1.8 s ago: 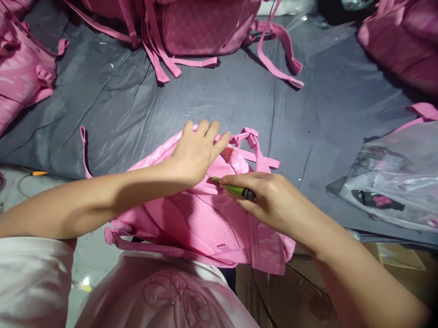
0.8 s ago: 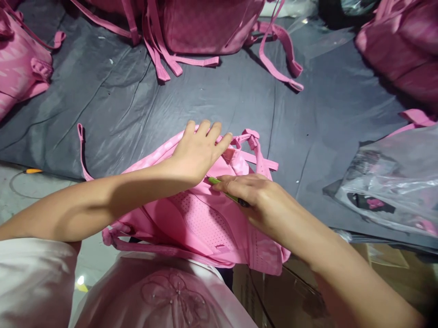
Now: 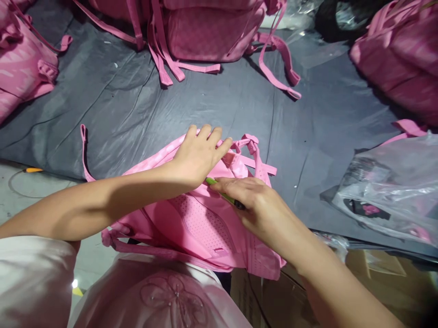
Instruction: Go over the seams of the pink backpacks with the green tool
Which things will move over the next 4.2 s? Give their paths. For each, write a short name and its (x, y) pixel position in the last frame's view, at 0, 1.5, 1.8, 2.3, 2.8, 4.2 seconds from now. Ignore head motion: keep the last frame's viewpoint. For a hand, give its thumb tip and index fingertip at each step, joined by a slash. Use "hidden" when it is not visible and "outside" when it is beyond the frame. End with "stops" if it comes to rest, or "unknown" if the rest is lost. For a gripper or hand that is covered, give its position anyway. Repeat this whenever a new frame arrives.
green pen-shaped tool: (225, 192) (178, 202) (170, 206) (160, 196) stops
pink patterned backpack: (200, 214) (210, 226) (208, 222) (202, 221) (201, 222) (195, 218)
left hand: (211, 160)/(227, 140) (140, 176)/(169, 134) (139, 171)/(167, 134) (136, 172)/(168, 134) (135, 168)/(156, 129) (137, 169)/(158, 130)
right hand: (233, 195)/(210, 192) (176, 203)/(165, 191) (169, 208)/(154, 199) (156, 197)/(147, 186) (156, 199)/(146, 184) (154, 197)/(141, 183)

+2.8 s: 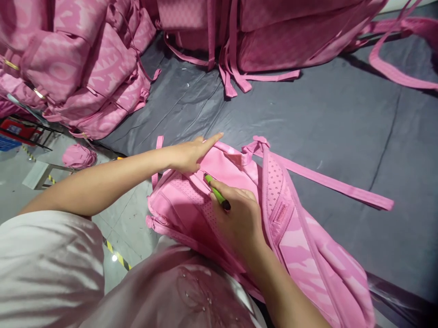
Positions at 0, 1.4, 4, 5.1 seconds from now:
pink patterned backpack: (257, 232) (250, 225) (226, 227) (237, 233)
left hand: (195, 165)/(220, 134) (197, 166)/(221, 135) (238, 164)/(262, 113) (191, 182)/(185, 160)

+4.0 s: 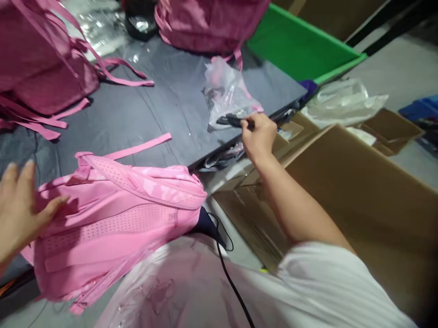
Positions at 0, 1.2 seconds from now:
pink patterned backpack: (113, 223) (127, 217)
flat black strip: (234, 121) (108, 191)
left hand: (67, 189)/(38, 154) (69, 228)/(47, 219)
right hand: (241, 120)/(236, 120) (100, 195)/(101, 200)

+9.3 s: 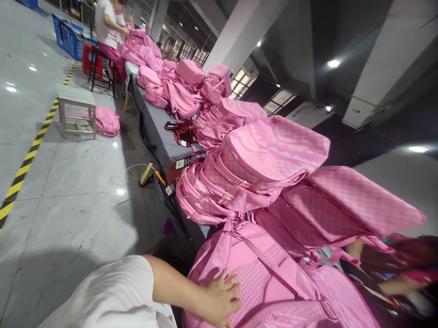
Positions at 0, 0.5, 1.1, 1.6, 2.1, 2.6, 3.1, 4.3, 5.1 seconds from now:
green pen-shaped tool: hidden hidden outside outside outside outside outside outside (293, 325)
pink patterned backpack: (253, 282) (249, 282) (247, 290) (250, 288) (262, 289) (266, 294) (267, 294) (243, 296) (254, 296)
left hand: outside/(241, 301) outside (265, 281)/(263, 284) (288, 272)/(288, 266) outside outside/(283, 307) outside/(285, 314) (292, 322)/(289, 309) (289, 310)/(289, 304)

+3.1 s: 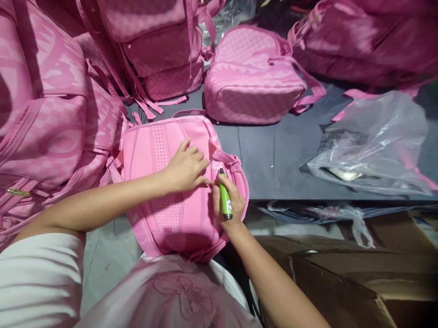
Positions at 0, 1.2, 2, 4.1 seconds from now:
green pen-shaped tool: (225, 195) (214, 201) (206, 173) hidden
pink patterned backpack: (177, 185) (172, 209) (174, 200) (185, 194)
left hand: (208, 183)/(199, 173) (206, 170)/(200, 163) (193, 172)/(194, 162) (197, 175)/(188, 154)
right hand: (212, 193)/(216, 181) (214, 195)/(208, 185) (208, 176)/(200, 167) unknown

